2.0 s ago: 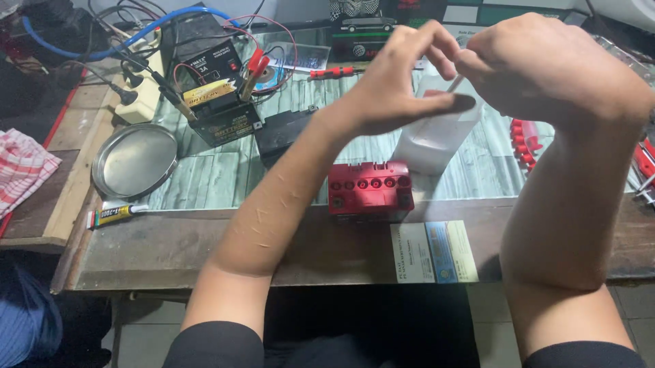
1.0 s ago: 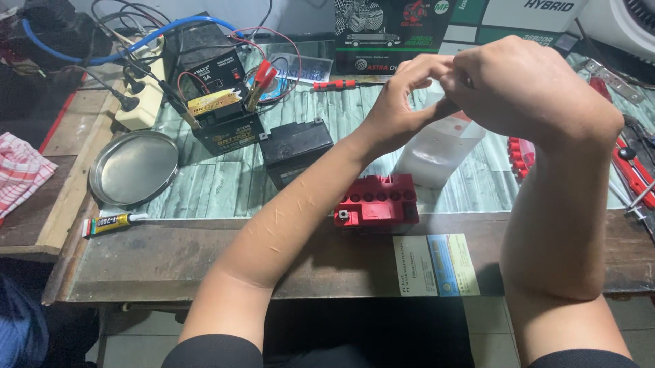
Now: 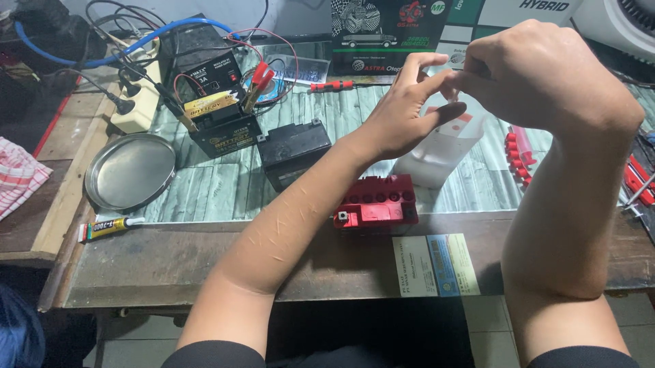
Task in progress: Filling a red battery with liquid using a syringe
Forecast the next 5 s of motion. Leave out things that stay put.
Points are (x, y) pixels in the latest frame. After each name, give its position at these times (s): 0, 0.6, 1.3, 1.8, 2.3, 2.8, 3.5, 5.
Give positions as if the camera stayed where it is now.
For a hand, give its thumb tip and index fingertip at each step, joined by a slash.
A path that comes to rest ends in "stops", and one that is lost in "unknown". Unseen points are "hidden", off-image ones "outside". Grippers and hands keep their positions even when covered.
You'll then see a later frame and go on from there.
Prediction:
thin clear plastic syringe: (451, 96) (457, 93) (454, 86) (434, 75) (362, 95) (405, 122) (419, 100) (381, 172)
left hand: (459, 107)/(459, 93) (466, 106)/(449, 105) (461, 92)/(463, 91) (439, 86)/(444, 79) (377, 111)/(363, 93) (403, 127)/(444, 41) (446, 97)/(447, 61) (467, 140)/(443, 121)
right hand: (456, 73)/(490, 88) (468, 56)/(515, 64) (467, 35)/(498, 28) (451, 100)/(464, 52) (402, 134)/(405, 108) (389, 164)/(395, 162) (387, 166)/(390, 169) (371, 187)/(380, 183)

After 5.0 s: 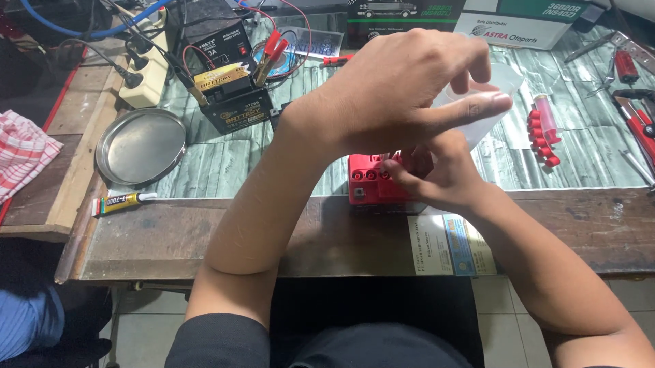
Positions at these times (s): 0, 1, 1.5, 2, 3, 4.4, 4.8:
thin clear plastic syringe: (401, 146) (393, 156) (389, 160) hidden hidden (531, 65) (512, 70)
left hand: (506, 103)/(474, 88) (509, 142)/(475, 95) (487, 142)/(447, 94) (476, 149)/(440, 102) (463, 145)/(444, 112) (547, 95)/(532, 51) (539, 71)/(508, 51)
right hand: (388, 164)/(397, 160) (403, 155)/(410, 166) (403, 151)/(410, 160) (405, 150)/(420, 163) (407, 149)/(418, 144) (515, 75)/(546, 68) (500, 84)/(524, 81)

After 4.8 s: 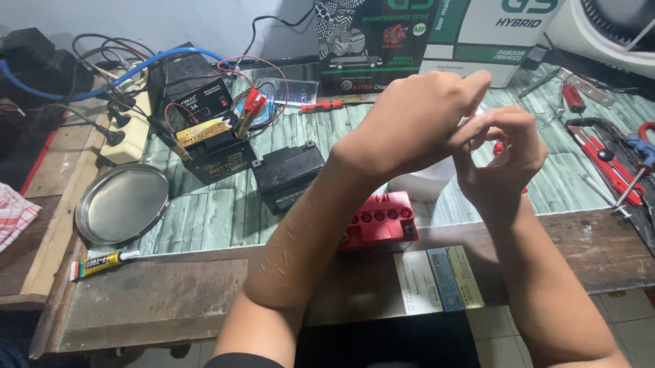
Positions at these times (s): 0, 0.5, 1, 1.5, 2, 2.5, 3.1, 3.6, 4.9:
thin clear plastic syringe: (471, 119) (459, 134) hidden hidden hidden hidden (458, 129) (460, 130) (448, 132)
left hand: (493, 120)/(465, 103) (466, 102)/(473, 105) (467, 112)/(459, 108) (460, 107)/(472, 113) (465, 99)/(472, 103) (476, 98)/(477, 93) (486, 88)/(501, 66) (489, 75)/(508, 58) (463, 83)/(466, 77)
right hand: (462, 130)/(482, 128) (471, 119)/(474, 124) (455, 124)/(464, 127) (458, 122)/(469, 124) (459, 124)/(471, 125) (457, 127)/(468, 131) (455, 129)/(469, 137) (453, 131)/(468, 138) (451, 136)/(459, 144)

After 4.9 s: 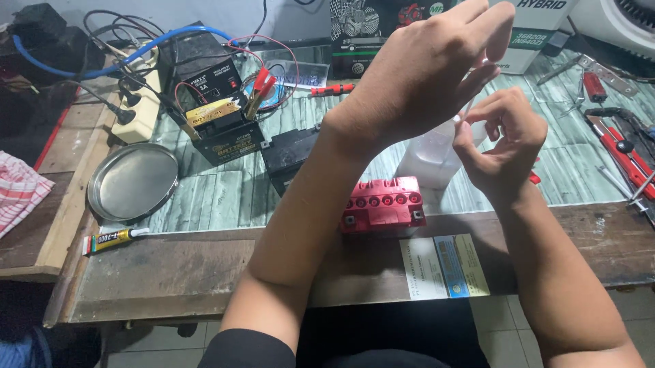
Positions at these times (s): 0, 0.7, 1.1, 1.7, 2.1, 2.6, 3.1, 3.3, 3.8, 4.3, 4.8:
thin clear plastic syringe: (462, 116) (463, 113) (484, 101) (439, 140) (415, 158) (408, 157) (413, 153) (415, 154) (413, 151) (403, 149) (397, 155)
left hand: (480, 62)/(485, 55) (479, 65)/(484, 61) (455, 80)/(537, 8) (407, 73)/(521, 32) (440, 98)/(485, 67) (420, 132)/(482, 77) (415, 102)/(483, 63) (423, 128)/(470, 68) (427, 131)/(445, 70) (430, 127)/(416, 73) (394, 122)/(394, 107)
right hand: (464, 120)/(472, 129) (462, 112)/(472, 125) (489, 100)/(492, 101) (447, 145)/(453, 138) (424, 162)/(427, 153) (412, 161)/(422, 157) (420, 151)/(429, 149) (421, 151)/(428, 149) (419, 151)/(426, 145) (408, 149)/(414, 144) (403, 144)/(407, 140)

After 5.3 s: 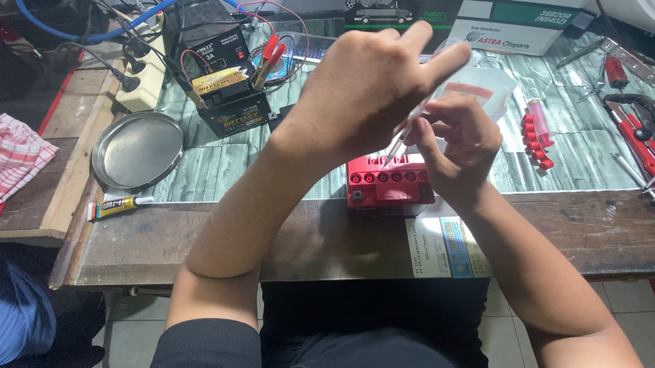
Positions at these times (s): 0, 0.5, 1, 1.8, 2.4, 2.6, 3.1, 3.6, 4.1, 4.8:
thin clear plastic syringe: (408, 127) (410, 132) (409, 127) (404, 139) (526, 25) (511, 36) (495, 60) (483, 84) (479, 81) (480, 75)
left hand: (441, 86)/(441, 60) (425, 73)/(437, 64) (406, 76)/(419, 67) (410, 86)/(399, 106) (516, 63)/outside (513, 62)/outside (499, 69)/(503, 30) (510, 77)/(491, 68) (497, 85)/(511, 59) (492, 88)/(503, 61)
right hand: (417, 118)/(428, 110) (421, 116)/(432, 109) (413, 120)/(424, 109) (413, 122)/(428, 111) (530, 21)/(553, 14) (515, 42)/(543, 49) (508, 38)/(546, 60) (504, 62)/(539, 79) (489, 55)/(528, 73) (508, 42)/(521, 58)

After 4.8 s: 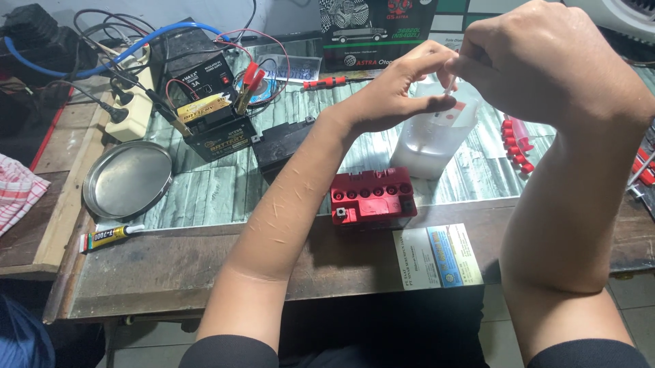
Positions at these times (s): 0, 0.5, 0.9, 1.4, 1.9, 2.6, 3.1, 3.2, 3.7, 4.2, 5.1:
thin clear plastic syringe: (448, 92) (448, 95) (443, 87) (435, 67) (419, 53) (418, 114) (421, 133) (420, 134) (422, 138) (418, 141) (430, 97)
left hand: (459, 105)/(468, 78) (458, 110)/(450, 99) (446, 102)/(440, 101) (444, 76)/(443, 68) (422, 58)/(410, 31) (427, 122)/(414, 32) (422, 142)/(443, 66) (419, 145)/(440, 59) (427, 147)/(444, 77) (430, 149)/(421, 119) (440, 95)/(422, 70)
right hand: (470, 59)/(486, 73) (465, 53)/(508, 59) (464, 42)/(500, 46) (452, 22)/(492, 31) (463, 31)/(490, 24) (448, 57)/(459, 58) (449, 71)/(462, 52) (449, 73)/(465, 57) (440, 86)/(454, 70) (436, 112)/(450, 83) (439, 70)/(449, 74)

